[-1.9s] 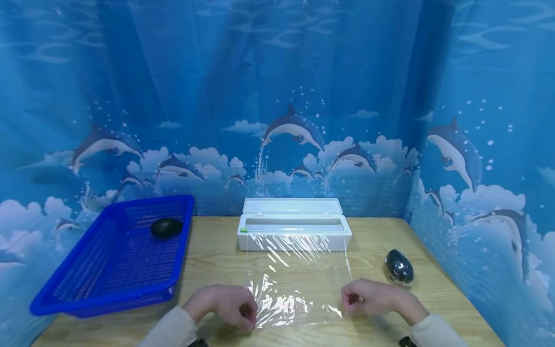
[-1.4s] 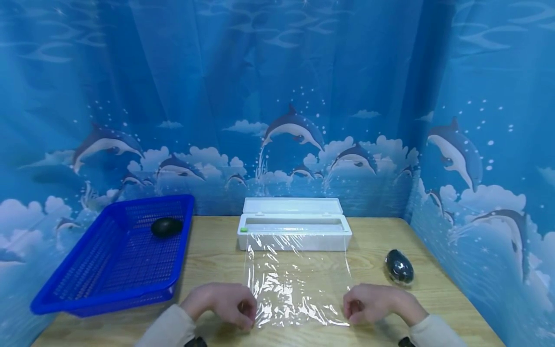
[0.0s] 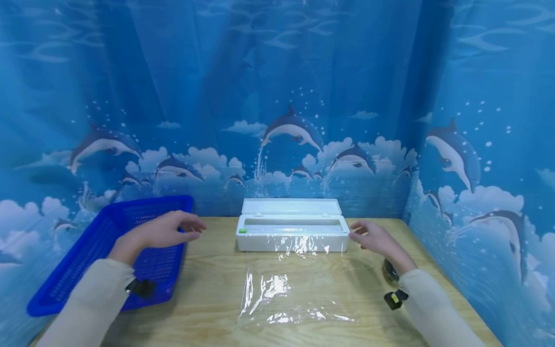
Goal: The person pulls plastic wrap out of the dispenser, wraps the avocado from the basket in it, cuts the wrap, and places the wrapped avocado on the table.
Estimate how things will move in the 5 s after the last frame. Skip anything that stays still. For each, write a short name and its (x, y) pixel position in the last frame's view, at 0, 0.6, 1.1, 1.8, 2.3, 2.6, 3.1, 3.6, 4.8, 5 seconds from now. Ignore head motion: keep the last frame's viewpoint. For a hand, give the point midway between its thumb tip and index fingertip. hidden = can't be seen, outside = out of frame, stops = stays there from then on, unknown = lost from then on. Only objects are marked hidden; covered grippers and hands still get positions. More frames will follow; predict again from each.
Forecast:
dark green avocado: (165, 228) (165, 228) (165, 228) (167, 228) (168, 230) (166, 233) (162, 225) (162, 211) (215, 218) (224, 223)
left hand: (203, 235) (169, 216) (158, 214) (161, 226) (168, 229) (166, 231) (161, 221) (160, 207) (214, 216) (222, 221)

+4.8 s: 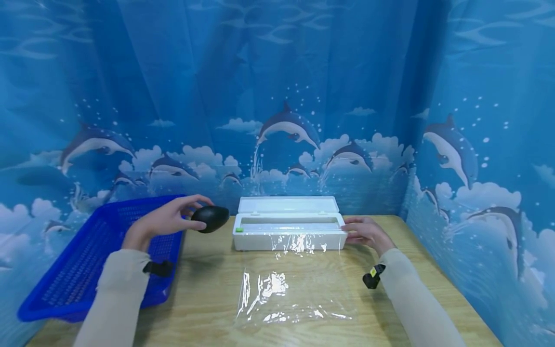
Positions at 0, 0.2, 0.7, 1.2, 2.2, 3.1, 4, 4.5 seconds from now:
dark green avocado: (210, 219) (219, 224) (239, 230) (255, 240) (277, 261) (294, 272) stops
left hand: (210, 215) (218, 220) (237, 227) (253, 237) (277, 259) (295, 271) stops

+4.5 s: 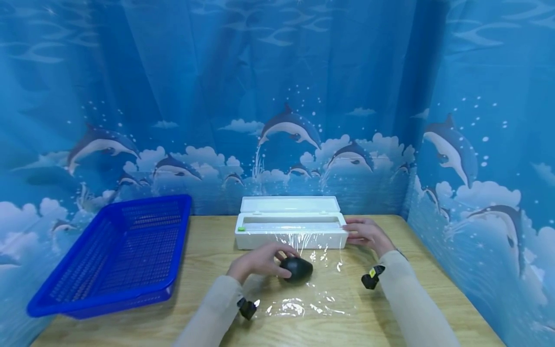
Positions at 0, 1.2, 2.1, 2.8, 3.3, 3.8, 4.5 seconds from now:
clear plastic wrap sheet: (297, 285) (296, 286) (295, 286) (295, 284) (296, 274) stops
left hand: (295, 268) (274, 313) (270, 314) (272, 303) (273, 297) (274, 295) (269, 295)
right hand: (344, 226) (318, 244) (305, 256) (296, 273) (290, 291) (299, 294) (304, 287)

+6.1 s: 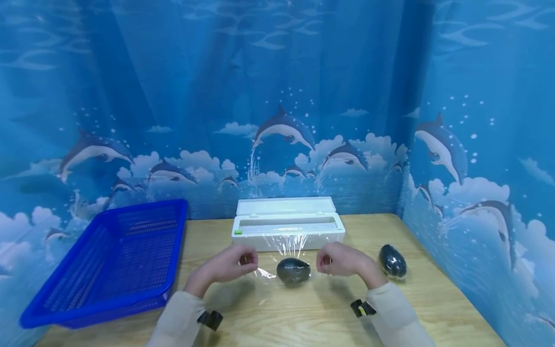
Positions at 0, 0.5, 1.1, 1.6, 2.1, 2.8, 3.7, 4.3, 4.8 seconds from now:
dark green avocado: (293, 271) (293, 271) (293, 271) (294, 269) (294, 268) (293, 266) (293, 261) (291, 257) (290, 256)
left hand: (256, 270) (256, 263) (257, 267) (287, 267) (289, 269) (289, 267) (287, 263) stops
right hand: (319, 272) (315, 262) (312, 266) (311, 266) (313, 257) (307, 252) (293, 263) (291, 258) (286, 260)

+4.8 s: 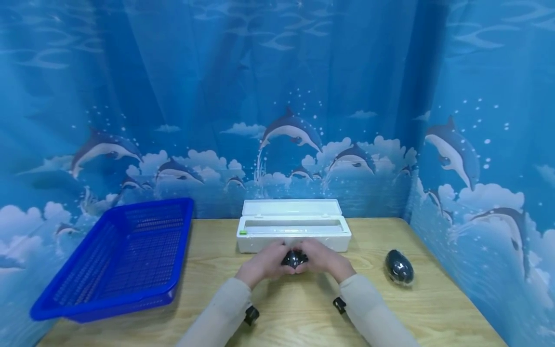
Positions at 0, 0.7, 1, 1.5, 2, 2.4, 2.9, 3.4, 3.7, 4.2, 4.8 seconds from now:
clear plastic wrap sheet: (295, 258) (294, 260) (291, 260) (293, 264) (293, 263) (292, 265) (291, 267) (293, 267) (293, 267) (292, 265) (282, 262)
left hand: (294, 263) (292, 266) (295, 263) (297, 261) (297, 264) (297, 259) (279, 246) (252, 228) (248, 230) stops
right hand: (291, 262) (293, 267) (290, 263) (292, 263) (295, 267) (294, 263) (297, 259) (298, 255) (297, 255) (299, 255) (293, 248)

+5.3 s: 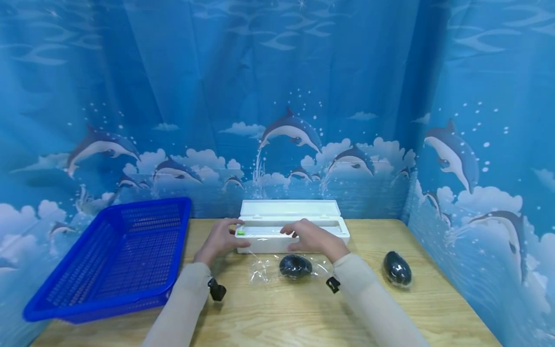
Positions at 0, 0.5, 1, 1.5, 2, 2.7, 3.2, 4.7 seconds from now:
right hand: (282, 243) (267, 237) (248, 236) (244, 241) (249, 242) (247, 241) (249, 239) (252, 240)

